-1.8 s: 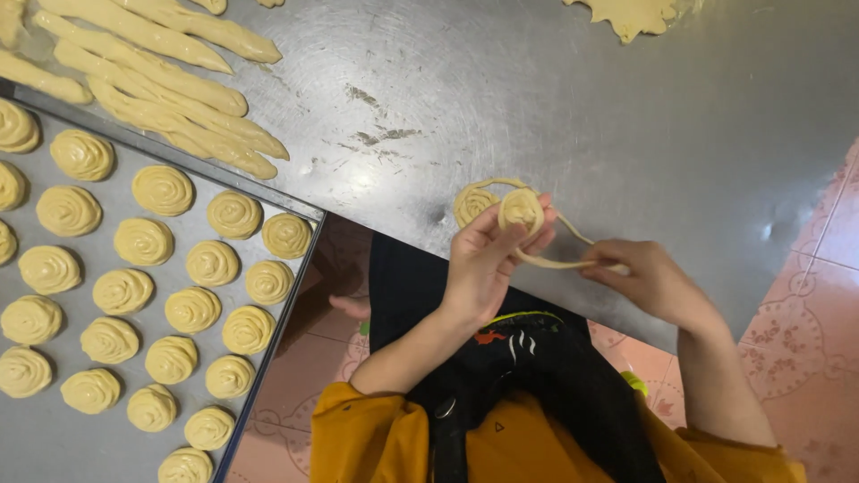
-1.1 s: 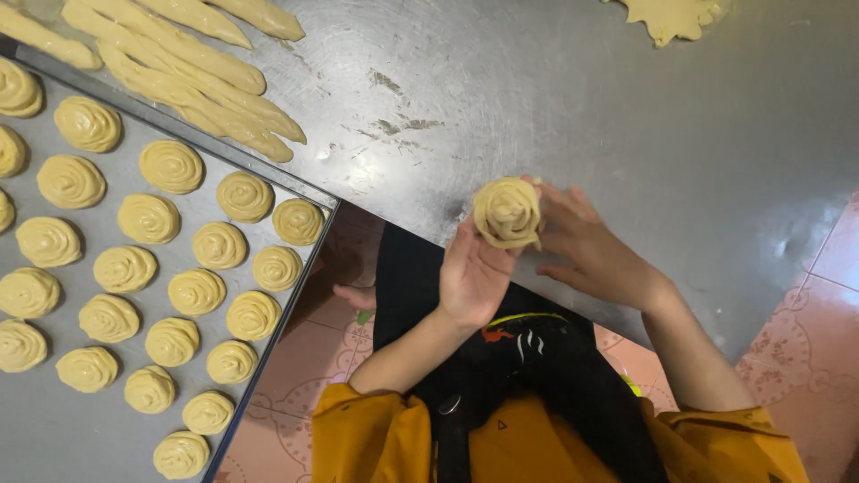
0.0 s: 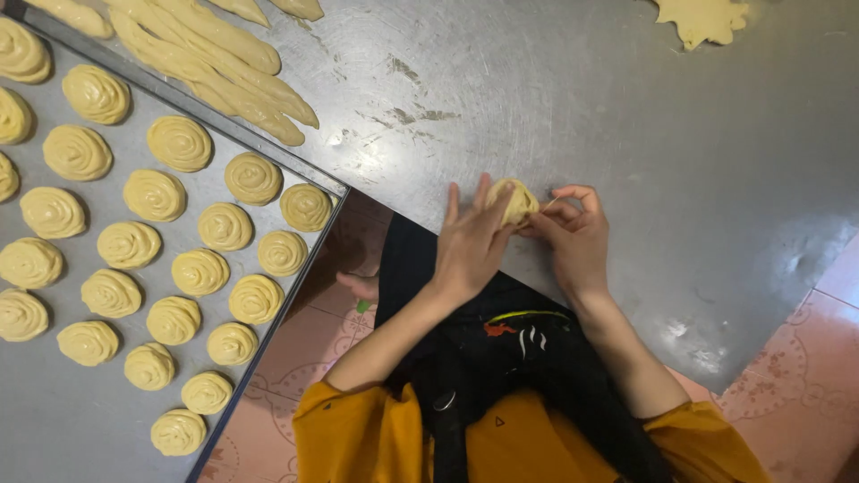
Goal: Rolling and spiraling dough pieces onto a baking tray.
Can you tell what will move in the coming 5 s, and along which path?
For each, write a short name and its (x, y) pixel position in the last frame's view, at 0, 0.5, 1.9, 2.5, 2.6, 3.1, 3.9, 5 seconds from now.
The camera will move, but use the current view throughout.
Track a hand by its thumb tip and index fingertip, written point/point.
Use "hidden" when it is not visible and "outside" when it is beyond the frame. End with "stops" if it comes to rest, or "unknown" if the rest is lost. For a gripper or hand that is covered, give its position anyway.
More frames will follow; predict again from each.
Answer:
spiral dough bun: (511, 203) (516, 200) (131, 340) (90, 354) (95, 371) stops
left hand: (513, 227)/(508, 188) (501, 217)/(507, 169) (156, 326)/(149, 303) (106, 349)/(53, 358) (124, 359)/(85, 375) (125, 382)/(101, 383) (86, 366)/(37, 364) (256, 274)/(207, 248)
right hand: (537, 213)/(555, 192) (533, 238)/(514, 212) (570, 168)/(570, 151) (592, 152)/(585, 145) (585, 152)/(578, 146) (587, 155)/(582, 149) (572, 168)/(566, 159) outside

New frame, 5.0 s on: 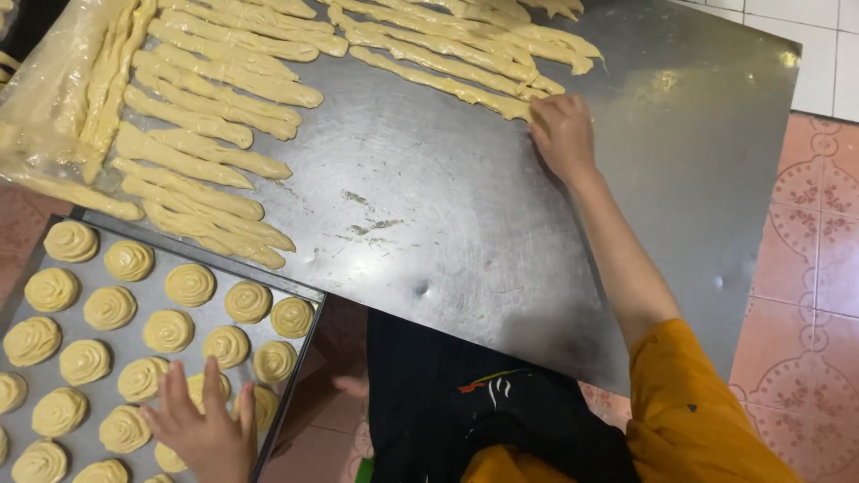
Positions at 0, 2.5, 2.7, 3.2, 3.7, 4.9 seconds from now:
dough strip coiled into a spiral bun: (440, 83) (341, 287) (302, 260) (412, 249) (487, 222) (537, 192)
left hand: (251, 384)/(213, 362) (195, 292)/(205, 289) (122, 264)/(122, 230) (415, 288)/(419, 263) (446, 214)/(440, 207) (398, 74)/(398, 71)

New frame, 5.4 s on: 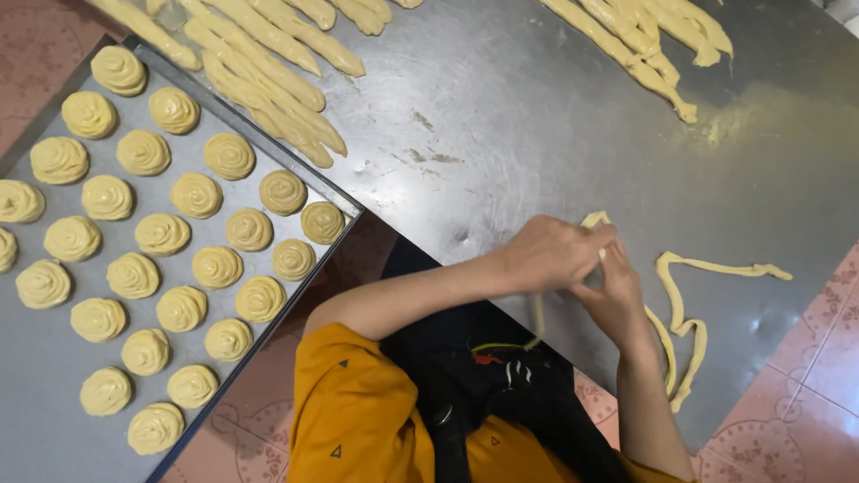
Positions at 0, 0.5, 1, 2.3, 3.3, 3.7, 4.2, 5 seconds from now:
dough strip coiled into a spiral bun: (651, 318) (653, 338) (669, 285) (582, 248) (498, 225) (561, 241) (514, 219) (507, 213)
left hand: (597, 266)/(604, 238) (617, 308)/(612, 292) (526, 241)/(541, 249) (528, 205)/(536, 206) (483, 211)/(482, 211) (497, 218)/(507, 200) (479, 237)/(474, 237) (505, 313)/(508, 303)
right hand: (572, 279)/(597, 242) (731, 366)/(701, 349) (845, 371)/(823, 366) (606, 264)/(612, 261) (515, 206)/(506, 197) (606, 301)/(614, 289) (533, 253)/(528, 242) (555, 336)/(548, 328)

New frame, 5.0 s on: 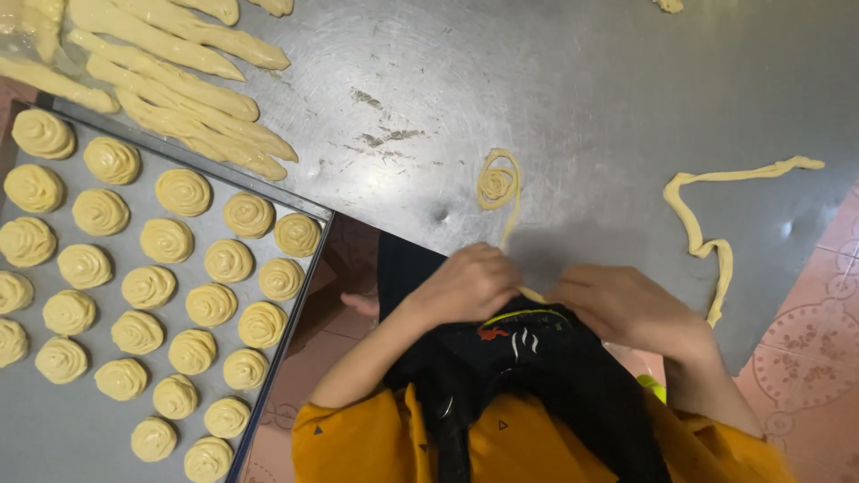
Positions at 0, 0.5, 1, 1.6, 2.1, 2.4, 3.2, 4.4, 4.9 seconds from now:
dough strip coiled into a spiral bun: (498, 184) (496, 186) (498, 187) (509, 201) (491, 184) (490, 189) (533, 228) (467, 198) (470, 200)
left hand: (512, 293)/(513, 282) (478, 162)/(482, 137) (525, 293)/(530, 284) (525, 227)/(500, 167) (611, 296)/(627, 214) (614, 264)/(628, 265) (520, 236)/(550, 219) (423, 213)/(464, 182) (426, 215)/(468, 190)
right hand: (567, 314)/(559, 304) (591, 220)/(604, 190) (573, 308)/(557, 293) (748, 181)/(749, 136) (652, 298)/(649, 285) (648, 267)/(658, 259) (550, 282)/(564, 230) (484, 152)/(483, 148) (508, 214)/(497, 206)

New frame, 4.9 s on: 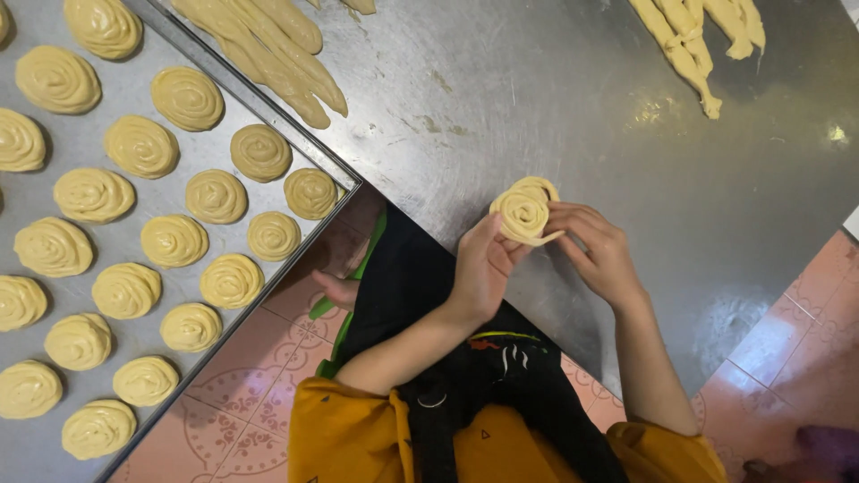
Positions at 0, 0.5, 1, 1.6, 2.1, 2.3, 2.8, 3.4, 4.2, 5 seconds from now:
dough strip coiled into a spiral bun: (525, 212) (533, 218) (545, 211) (533, 201) (461, 274) (254, 325) (23, 429) (40, 408) hidden outside
left hand: (481, 213)/(522, 200) (526, 229)/(569, 154) (529, 205)/(555, 173) (509, 277)/(523, 265) (454, 258)/(484, 252) (301, 309)/(301, 266) (64, 387)/(49, 378) (67, 374)/(30, 359) (45, 361)/(4, 354) outside
right hand: (556, 237)/(551, 226) (547, 232)/(555, 210) (560, 220)/(563, 206) (537, 201)/(543, 181) (490, 321)/(482, 300) (556, 229)/(557, 215) (590, 204)/(586, 194) (591, 198)/(585, 189) (578, 195)/(571, 180) (579, 193)/(570, 180)

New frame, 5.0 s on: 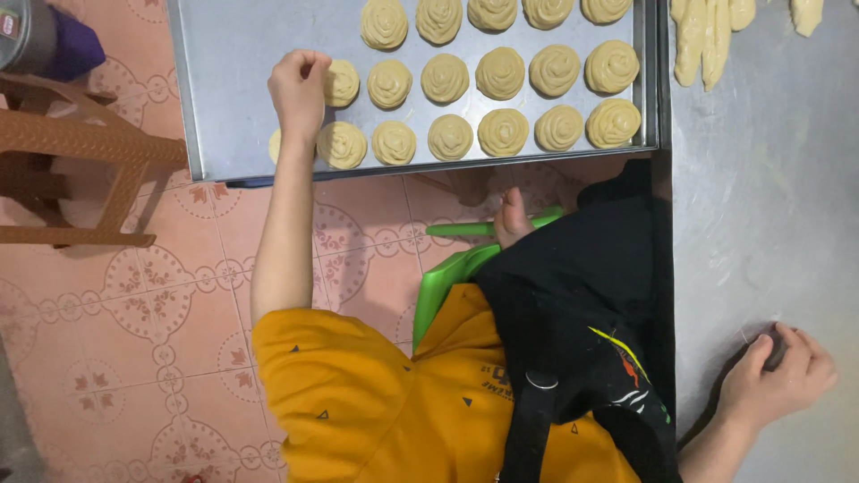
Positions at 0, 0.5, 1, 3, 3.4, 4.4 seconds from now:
long dough strip: hidden hidden hidden (811, 404) (709, 303) outside
left hand: (326, 61)/(326, 63) (334, 72)/(333, 74) (355, 56)/(365, 56) (812, 399)/(823, 401) (742, 257)/(750, 259) (796, 383)/(819, 372)

